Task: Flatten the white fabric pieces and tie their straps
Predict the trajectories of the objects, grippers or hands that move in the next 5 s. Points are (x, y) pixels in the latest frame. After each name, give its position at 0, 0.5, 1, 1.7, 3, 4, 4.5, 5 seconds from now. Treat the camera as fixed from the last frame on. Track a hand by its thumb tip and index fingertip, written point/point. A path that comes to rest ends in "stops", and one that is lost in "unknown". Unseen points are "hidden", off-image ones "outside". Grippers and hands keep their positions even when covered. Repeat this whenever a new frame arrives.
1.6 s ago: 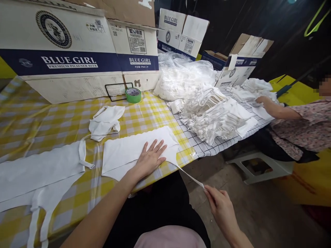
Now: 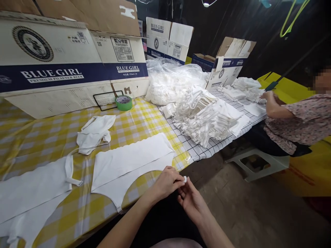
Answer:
white scalloped top with straps: (132, 164) (129, 165) (128, 164) (123, 167) (126, 165) (123, 165) (122, 170) (125, 169)
left hand: (186, 182)/(183, 188) (186, 184)/(185, 186) (185, 185)/(184, 188) (180, 173)/(187, 160) (151, 157)/(155, 157) (150, 158)/(153, 160) (152, 159)/(154, 160) (142, 157)/(143, 145)
right hand: (187, 178)/(183, 178) (210, 166)/(210, 167) (206, 161)/(204, 167) (190, 164)/(190, 173) (161, 155)/(158, 158) (155, 156)/(153, 159) (156, 159)/(158, 160) (184, 173)/(184, 168)

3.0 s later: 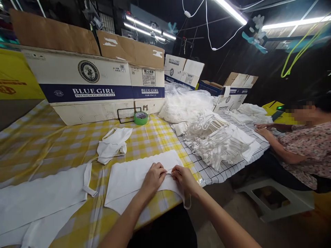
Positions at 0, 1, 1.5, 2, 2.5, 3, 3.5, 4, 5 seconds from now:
white scalloped top with straps: (145, 178) (142, 178) (143, 183) (145, 182) (145, 182) (145, 182) (144, 188) (129, 222) (137, 194)
left hand: (165, 174)/(169, 175) (165, 174)/(167, 177) (167, 176)/(168, 177) (158, 173)/(160, 160) (126, 188)/(127, 172) (128, 198)/(133, 180) (129, 198)/(134, 180) (128, 197)/(134, 180) (129, 208)/(136, 206)
right hand: (175, 173)/(172, 176) (169, 173)/(167, 176) (172, 176)/(173, 178) (200, 196)/(198, 191) (172, 165)/(171, 155) outside/(131, 242) outside outside (142, 196)/(143, 210)

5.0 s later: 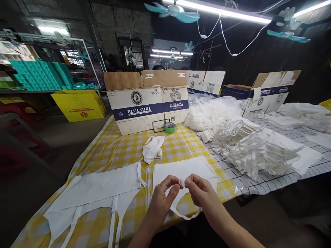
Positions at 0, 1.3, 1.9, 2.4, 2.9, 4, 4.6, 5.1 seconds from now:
left hand: (179, 185)/(182, 186) (175, 181)/(177, 183) (176, 181)/(176, 185) (175, 180)/(175, 185) (176, 181)/(175, 185) (175, 184)/(177, 184) (157, 169)/(153, 171) (156, 174)/(155, 175)
right hand: (187, 178)/(188, 189) (181, 181)/(181, 186) (182, 179)/(182, 183) (183, 180)/(183, 184) (183, 179)/(180, 182) (180, 183)/(179, 181) (207, 159)/(210, 157) (199, 161)/(204, 163)

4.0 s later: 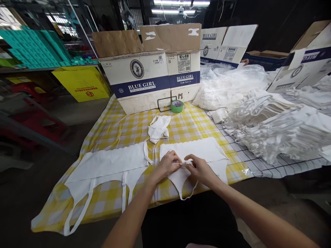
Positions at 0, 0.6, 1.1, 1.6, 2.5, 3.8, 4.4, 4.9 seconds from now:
white scalloped top with straps: (191, 156) (190, 156) (189, 158) (79, 225) (114, 167) (111, 164) stops
small white padded top with straps: (159, 128) (159, 128) (159, 128) (159, 128) (159, 128) (166, 133) (177, 155) (180, 156)
left hand: (182, 165)/(184, 164) (162, 149)/(158, 150) (161, 155)/(160, 155) outside (79, 162)/(85, 157) (163, 130)/(166, 127) (181, 166)/(183, 162) (180, 143)/(179, 149)
right hand: (187, 164)/(185, 161) (217, 141)/(219, 138) (208, 143)/(213, 145) (149, 179)/(159, 184) (146, 145)/(147, 149) (195, 140)/(193, 142) (193, 142)/(192, 139) (194, 141)/(193, 145)

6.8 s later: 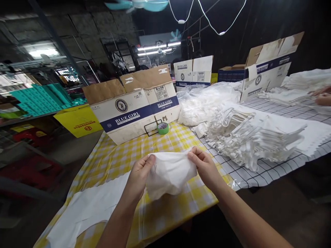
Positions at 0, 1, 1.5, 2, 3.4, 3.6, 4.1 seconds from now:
small white padded top with straps: (170, 174) (170, 193) (170, 196) (171, 192) (169, 199) (168, 198) (164, 203)
left hand: (155, 156)/(160, 157) (145, 204)/(149, 201) (151, 204)/(149, 194) (152, 194)/(154, 183) (148, 208)/(150, 209) (149, 205)/(154, 202) (144, 197)/(149, 185)
right hand: (191, 153)/(193, 159) (184, 239)/(171, 239) (188, 190)/(185, 190) (178, 225)/(177, 231) (195, 194)/(192, 192) (191, 190)/(188, 189) (179, 209)/(178, 222)

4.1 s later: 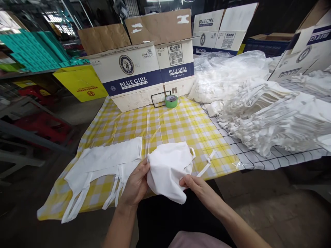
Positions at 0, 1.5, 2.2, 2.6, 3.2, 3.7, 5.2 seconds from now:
small white padded top with straps: (170, 169) (175, 172) (176, 175) (175, 175) (189, 167) (189, 170) (227, 187)
left hand: (150, 162)/(155, 152) (162, 176)/(168, 168) (161, 179)/(166, 176) (160, 178)/(164, 174) (191, 166)/(197, 161) (212, 192)/(218, 179) (215, 154)/(240, 172)
right hand: (185, 177)/(182, 187) (200, 161)/(191, 156) (202, 162)/(195, 161) (202, 165)/(200, 166) (214, 159)/(212, 157) (203, 180)/(211, 165) (226, 166)/(212, 187)

